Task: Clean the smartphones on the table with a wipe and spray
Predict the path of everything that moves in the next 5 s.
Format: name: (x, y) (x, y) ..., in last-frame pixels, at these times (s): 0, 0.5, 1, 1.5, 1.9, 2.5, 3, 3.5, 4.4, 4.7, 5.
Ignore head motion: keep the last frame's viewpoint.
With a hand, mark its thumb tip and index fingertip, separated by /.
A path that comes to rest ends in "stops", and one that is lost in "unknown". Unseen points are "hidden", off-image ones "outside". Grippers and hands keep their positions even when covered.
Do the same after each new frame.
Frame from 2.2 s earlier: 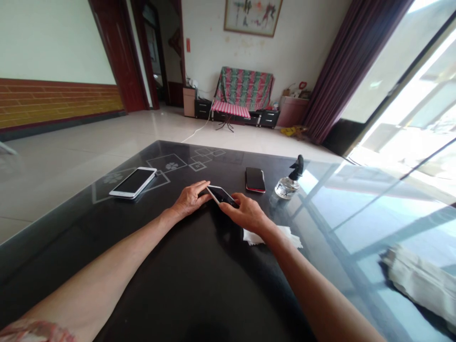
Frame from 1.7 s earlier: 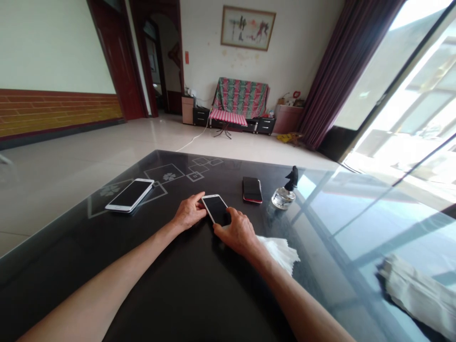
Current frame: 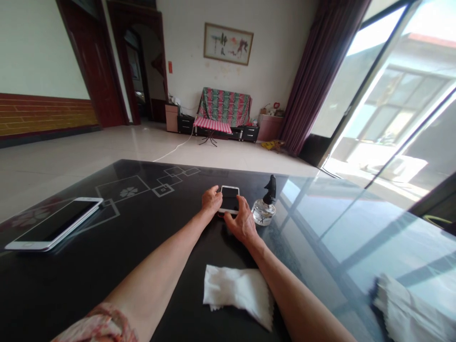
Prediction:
white smartphone: (56, 223) (56, 223) (56, 223) (56, 223) (56, 223) (65, 218) (74, 213) (146, 228) (183, 252) (190, 253) (189, 254)
white wipe: (239, 292) (239, 292) (239, 292) (239, 292) (239, 292) (239, 292) (239, 292) (239, 292) (250, 302) (256, 304) (227, 237)
left hand: (220, 194)/(222, 189) (224, 198)/(228, 192) (223, 197)/(225, 200) (221, 195)/(224, 198) (190, 212)/(193, 205) (68, 232)/(40, 219) (63, 231)/(43, 211) (133, 252)/(131, 226) (195, 277)/(175, 242) (187, 261)/(182, 239) (173, 230)/(184, 213)
right hand: (228, 214)/(236, 196) (229, 211)/(237, 195) (226, 214)/(235, 196) (221, 213)/(229, 195) (219, 216)/(210, 205) (109, 218)/(107, 203) (103, 204)/(105, 191) (176, 222)/(170, 207) (227, 315)/(218, 286) (229, 288)/(216, 284) (216, 231)/(208, 227)

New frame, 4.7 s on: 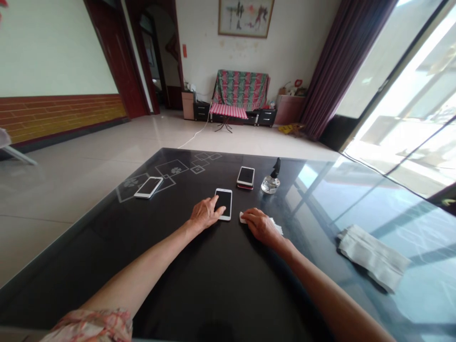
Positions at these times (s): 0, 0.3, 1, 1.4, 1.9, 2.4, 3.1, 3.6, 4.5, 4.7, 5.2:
white wipe: (261, 224) (245, 196) (242, 197) (241, 197) (237, 197) (246, 199) (246, 200) (242, 200) (245, 201) (240, 201) (239, 202)
left hand: (222, 207)/(217, 197) (210, 192)/(216, 183) (214, 195)/(221, 184) (215, 198)/(220, 183) stops
right hand: (247, 218)/(239, 217) (238, 193)/(233, 191) (231, 192)/(226, 189) (227, 193)/(222, 192) (222, 194)/(217, 193) (231, 194)/(227, 194) (231, 195)/(227, 195) (226, 195)/(222, 196) (231, 194)/(228, 196) (226, 196)/(221, 196) (224, 199)/(218, 199)

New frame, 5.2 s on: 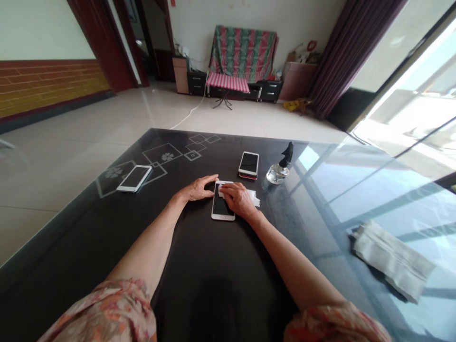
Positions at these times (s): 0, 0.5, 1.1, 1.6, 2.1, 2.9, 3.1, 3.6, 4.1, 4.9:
white wipe: (242, 196) (237, 192) (241, 193) (243, 197) (233, 197) (233, 201) (242, 204) (230, 205) (233, 208) (233, 196)
right hand: (224, 192)/(217, 191) (220, 191)/(213, 191) (227, 196)/(220, 197) (228, 200)/(222, 201) (217, 201)/(211, 202) (218, 207)/(211, 209) (232, 212)/(223, 213) (217, 212)/(208, 215) (221, 219)/(212, 221) (220, 202)/(213, 203)

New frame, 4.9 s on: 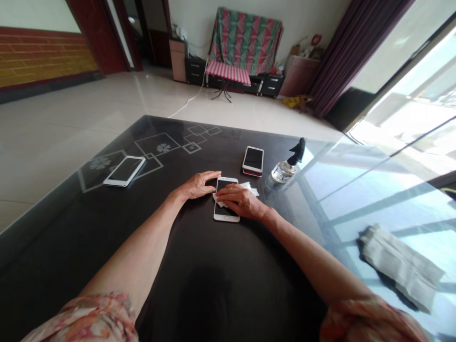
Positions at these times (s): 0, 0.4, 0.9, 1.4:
white wipe: (238, 195) (245, 186) (249, 183) (244, 181)
right hand: (224, 201)/(215, 202) (231, 189)/(223, 191) (235, 182)/(229, 182) (229, 181)/(222, 182)

